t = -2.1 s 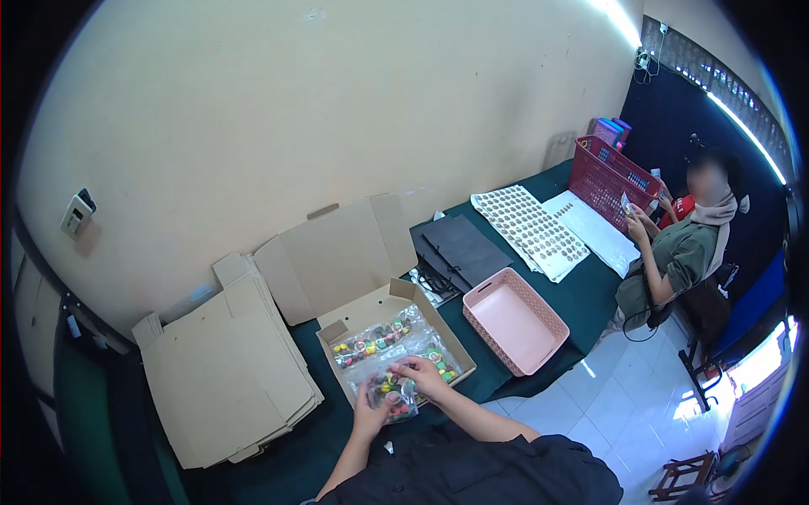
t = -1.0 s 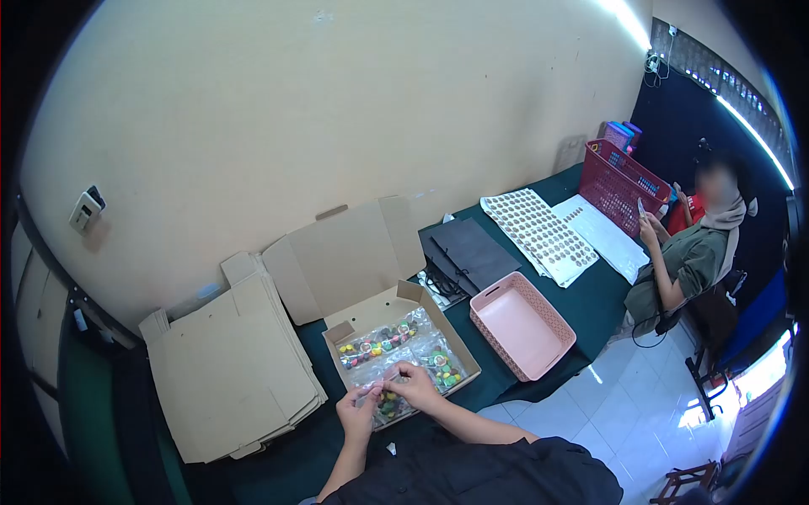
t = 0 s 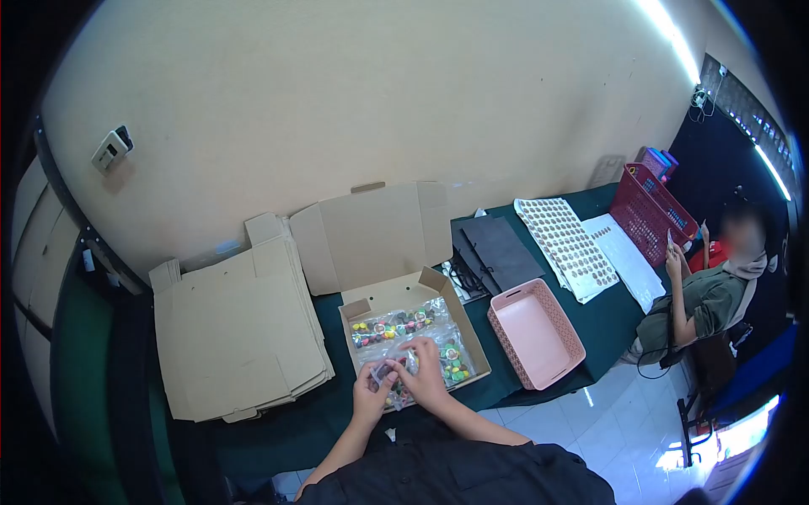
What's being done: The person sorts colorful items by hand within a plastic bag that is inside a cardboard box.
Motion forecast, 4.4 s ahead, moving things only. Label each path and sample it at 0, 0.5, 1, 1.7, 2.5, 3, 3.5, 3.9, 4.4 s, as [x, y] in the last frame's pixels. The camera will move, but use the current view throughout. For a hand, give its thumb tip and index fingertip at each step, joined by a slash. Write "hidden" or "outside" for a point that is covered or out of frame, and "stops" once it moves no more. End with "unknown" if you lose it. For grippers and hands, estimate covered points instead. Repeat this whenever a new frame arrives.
clear bag of colorful candies: [394, 376] [404, 386] [396, 382] [399, 382] [394, 381] [393, 380] [395, 390] [395, 405] [385, 375]
left hand: [392, 374]/[386, 360] [372, 369]/[388, 364] [392, 375]/[386, 362] [390, 378]/[386, 362] [392, 378]/[380, 358] [396, 382]/[377, 355] [389, 376]/[386, 364] [375, 380]/[382, 377] [393, 380]/[383, 358]
right hand: [398, 359]/[398, 350] [412, 354]/[403, 357] [399, 369]/[393, 359] [405, 370]/[396, 363] [395, 370]/[388, 366] [398, 372]/[391, 363] [402, 370]/[398, 370] [410, 373]/[400, 375] [390, 380]/[387, 353]

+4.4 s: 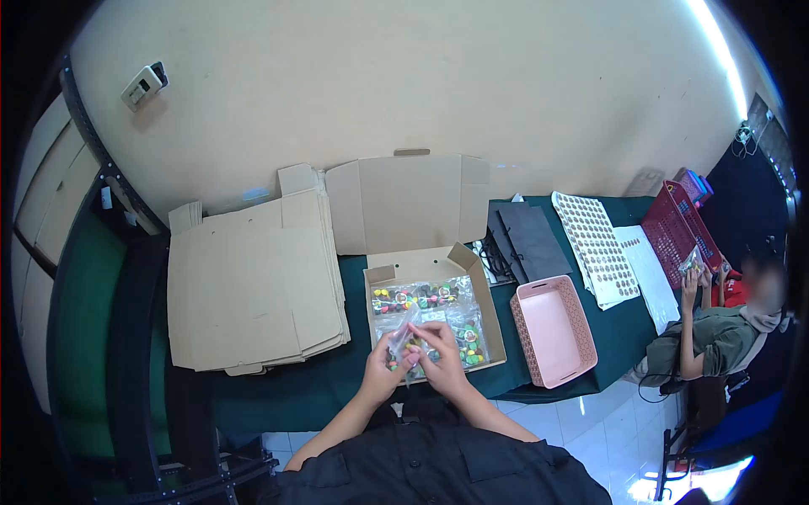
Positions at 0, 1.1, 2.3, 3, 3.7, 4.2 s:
clear bag of colorful candies: [407, 348] [401, 351] [404, 353] [409, 334] [398, 297] [398, 299]
left hand: [415, 355]/[407, 330] [406, 351]/[402, 324] [395, 345]/[403, 342] [401, 341]/[396, 326] [422, 378]/[414, 365] [418, 377]/[411, 367]
right hand: [411, 354]/[413, 326] [414, 342]/[408, 322] [415, 341]/[406, 340] [456, 315]/[452, 317] [429, 292]/[428, 293] [472, 292]/[480, 282]

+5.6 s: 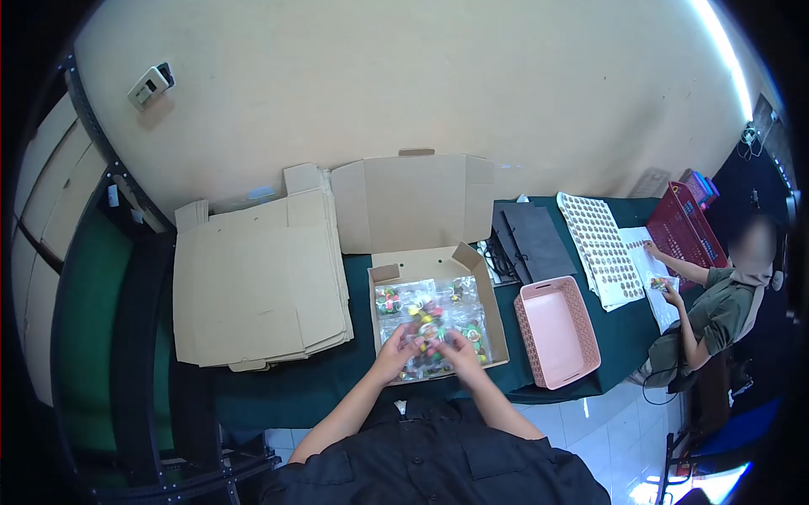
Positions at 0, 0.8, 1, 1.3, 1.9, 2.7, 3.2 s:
clear bag of colorful candies: [427, 328] [410, 343] [406, 344] [409, 343] [404, 355] [402, 341] [409, 358]
left hand: [418, 338]/[421, 326] [405, 343]/[406, 331] [397, 341]/[401, 333] [413, 355]/[408, 332] [406, 352]/[402, 336] [409, 347]/[404, 326] [395, 344]/[411, 342]
right hand: [435, 343]/[433, 337] [416, 340]/[410, 332] [416, 341]/[408, 335] [417, 340]/[410, 333] [417, 337]/[410, 337] [411, 335]/[410, 318] [438, 334]/[431, 336]

